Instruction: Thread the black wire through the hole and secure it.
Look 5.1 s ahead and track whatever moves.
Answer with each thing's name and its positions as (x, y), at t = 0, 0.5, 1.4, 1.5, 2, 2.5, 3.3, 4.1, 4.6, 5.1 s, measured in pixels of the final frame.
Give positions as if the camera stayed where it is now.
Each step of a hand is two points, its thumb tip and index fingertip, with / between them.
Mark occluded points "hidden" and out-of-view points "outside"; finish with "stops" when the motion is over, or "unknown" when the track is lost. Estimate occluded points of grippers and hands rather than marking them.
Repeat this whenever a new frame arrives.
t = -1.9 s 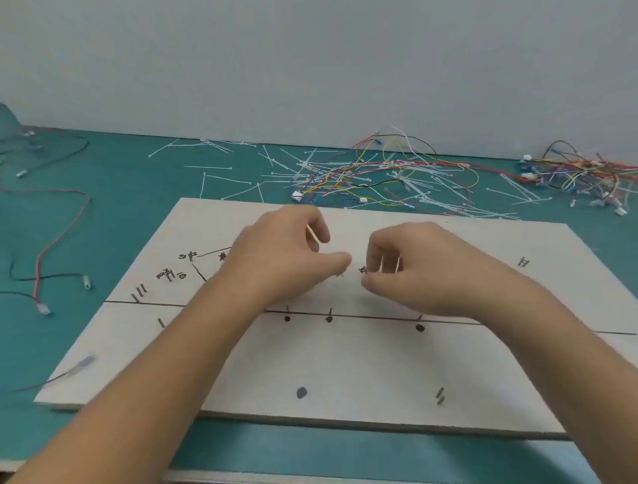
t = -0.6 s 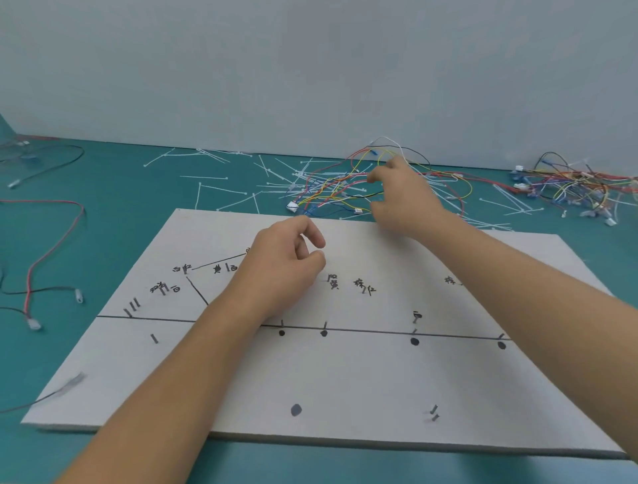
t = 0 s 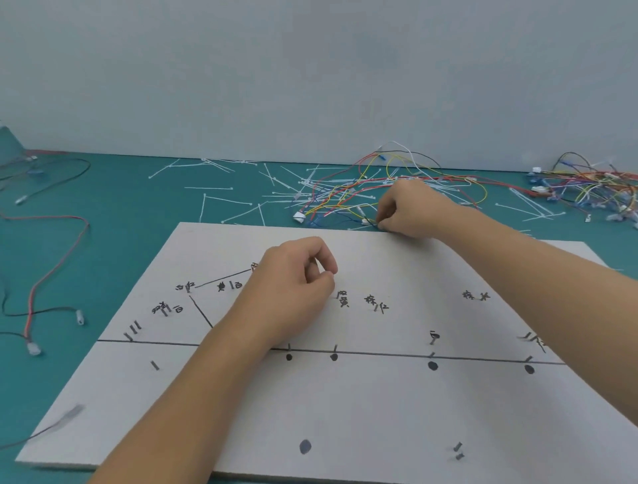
short black wire with clear terminals: (369, 206) (379, 208) (428, 167) (412, 217) (409, 301) (404, 314) (373, 342) (354, 325) (337, 347) (334, 352)
left hand: (323, 273)/(333, 275) (326, 276)/(337, 277) (307, 248)/(317, 248) (295, 249)/(304, 251) (264, 347)/(257, 325) (256, 357)/(267, 354) (245, 346)/(268, 349) (337, 325)/(362, 327) (322, 367)/(351, 383) (316, 374)/(345, 369)
right hand: (384, 223)/(377, 227) (374, 221)/(378, 219) (434, 130)/(445, 131) (414, 168)/(422, 167) (381, 247)/(395, 252) (381, 264)/(390, 270) (344, 273)/(357, 287) (351, 280)/(340, 270) (334, 279)/(335, 267) (329, 279)/(333, 264)

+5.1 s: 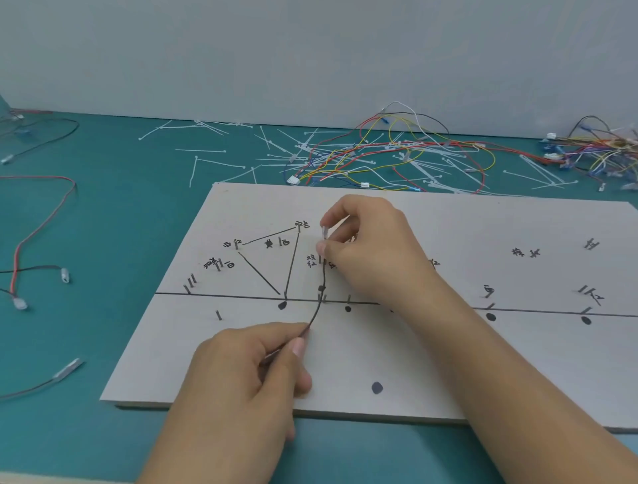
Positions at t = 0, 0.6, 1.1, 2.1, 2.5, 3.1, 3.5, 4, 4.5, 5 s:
short black wire with clear terminals: (317, 311) (318, 312) (317, 327) (310, 320) stops
left hand: (299, 333)/(329, 329) (287, 343)/(307, 340) (298, 364)/(318, 332) (292, 190)/(305, 194) (299, 228)/(313, 227) (296, 260)/(306, 245) (299, 233)/(300, 241) (307, 245)/(313, 250) (306, 238)/(312, 242) (303, 230)/(310, 235)
right hand: (320, 242)/(324, 227) (322, 246)/(321, 251) (323, 271)/(316, 252) (311, 276)/(314, 242) (333, 261)/(316, 236) (314, 273)/(316, 241) (315, 261)/(318, 239) (314, 285)/(310, 249) (333, 258)/(315, 244) (377, 188)/(359, 188)

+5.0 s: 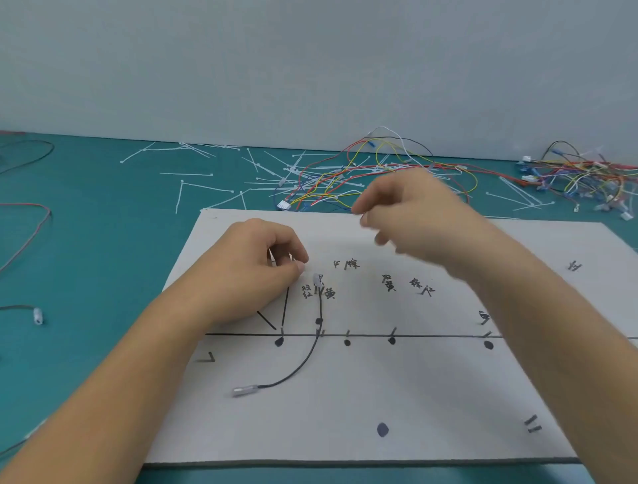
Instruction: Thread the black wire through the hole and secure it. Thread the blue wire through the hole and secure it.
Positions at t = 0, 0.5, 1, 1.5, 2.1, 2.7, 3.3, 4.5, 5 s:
blue double wire with white connector: (319, 202) (319, 202) (335, 192) (355, 200) (432, 204) (435, 232) (285, 294) (279, 341) (280, 343)
yellow and white wire pair with blue terminals: (344, 195) (344, 195) (344, 195) (344, 195) (347, 197) (323, 203) stops
left hand: (297, 260)/(305, 265) (285, 248)/(291, 256) (279, 239)/(289, 238) (331, 223)/(339, 197) (316, 192)/(321, 191) (372, 147)/(374, 175) (286, 224)/(349, 264) (290, 362)/(265, 386) (292, 365)/(283, 346)
right hand: (371, 217)/(355, 218) (348, 209)/(348, 208) (357, 183)/(352, 188) (385, 195)/(369, 195) (443, 197)/(453, 182) (437, 181)/(435, 167) (366, 202)/(345, 210) (305, 246)/(302, 237) (314, 252)/(301, 240)

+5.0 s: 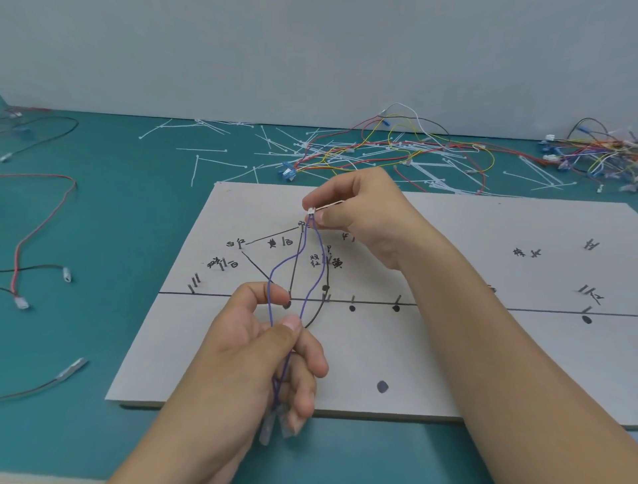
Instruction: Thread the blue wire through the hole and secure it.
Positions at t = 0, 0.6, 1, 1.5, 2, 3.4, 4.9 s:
left hand: (297, 320)/(289, 302) (297, 324)/(299, 282) (294, 316)/(287, 264) (290, 309)/(283, 259) (297, 312)/(290, 266) (281, 313)/(274, 276) (210, 257)/(205, 252)
right hand: (323, 223)/(311, 211) (322, 221)/(320, 207) (335, 215)/(309, 213) (332, 231)/(314, 228) (315, 220)/(310, 211) (317, 223)/(295, 225) (285, 288)/(283, 243)

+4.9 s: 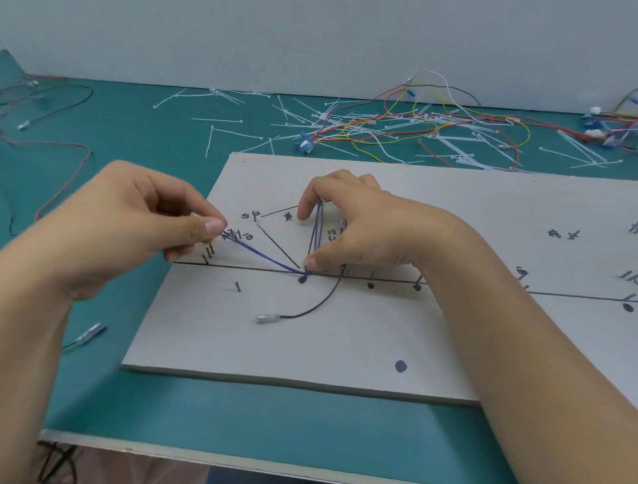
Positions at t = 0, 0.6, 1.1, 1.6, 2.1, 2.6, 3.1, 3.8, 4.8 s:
left hand: (224, 225)/(219, 222) (232, 230)/(235, 218) (238, 245)/(236, 217) (231, 235)/(240, 219) (242, 200)/(246, 168) (258, 183)/(263, 184) (263, 187)/(268, 185) (264, 188)/(272, 188) (261, 186)/(266, 188)
right hand: (300, 263)/(299, 216) (301, 263)/(303, 216) (300, 262)/(302, 216) (299, 262)/(302, 217) (298, 254)/(302, 216) (329, 212)/(312, 201) (343, 208)/(314, 197) (340, 193)/(323, 175) (411, 149)/(409, 153)

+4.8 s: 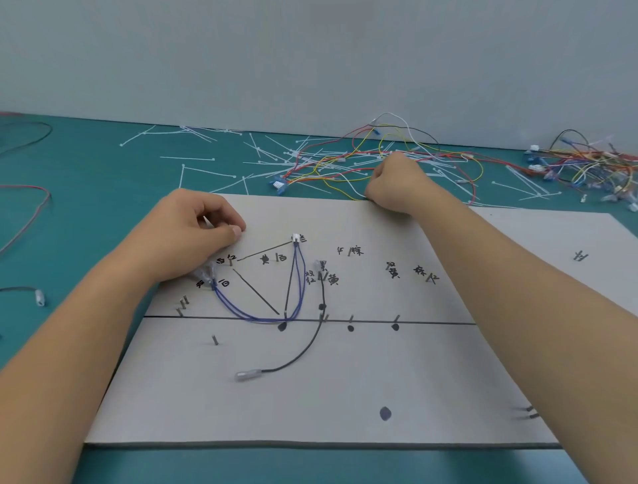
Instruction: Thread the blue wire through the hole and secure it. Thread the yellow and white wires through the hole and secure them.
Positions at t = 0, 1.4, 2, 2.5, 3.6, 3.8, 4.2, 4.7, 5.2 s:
yellow and white wire pair with blue terminals: (336, 186) (402, 163) (397, 143) (318, 193) (324, 312) (316, 318) (290, 324) (303, 323) (299, 325)
left hand: (237, 228)/(242, 230) (238, 226)/(243, 229) (229, 214)/(236, 217) (272, 193)/(292, 235) (343, 296)/(324, 322) (335, 298)/(310, 277) (303, 329)/(342, 365) (305, 318)/(316, 335) (302, 377)/(293, 344)
right hand: (380, 187)/(379, 190) (434, 148)/(429, 139) (394, 127)/(387, 107) (314, 173)/(306, 157) (330, 225)/(317, 198) (326, 229)/(315, 201) (308, 222)/(305, 203) (301, 244)/(287, 222) (293, 254)/(287, 234)

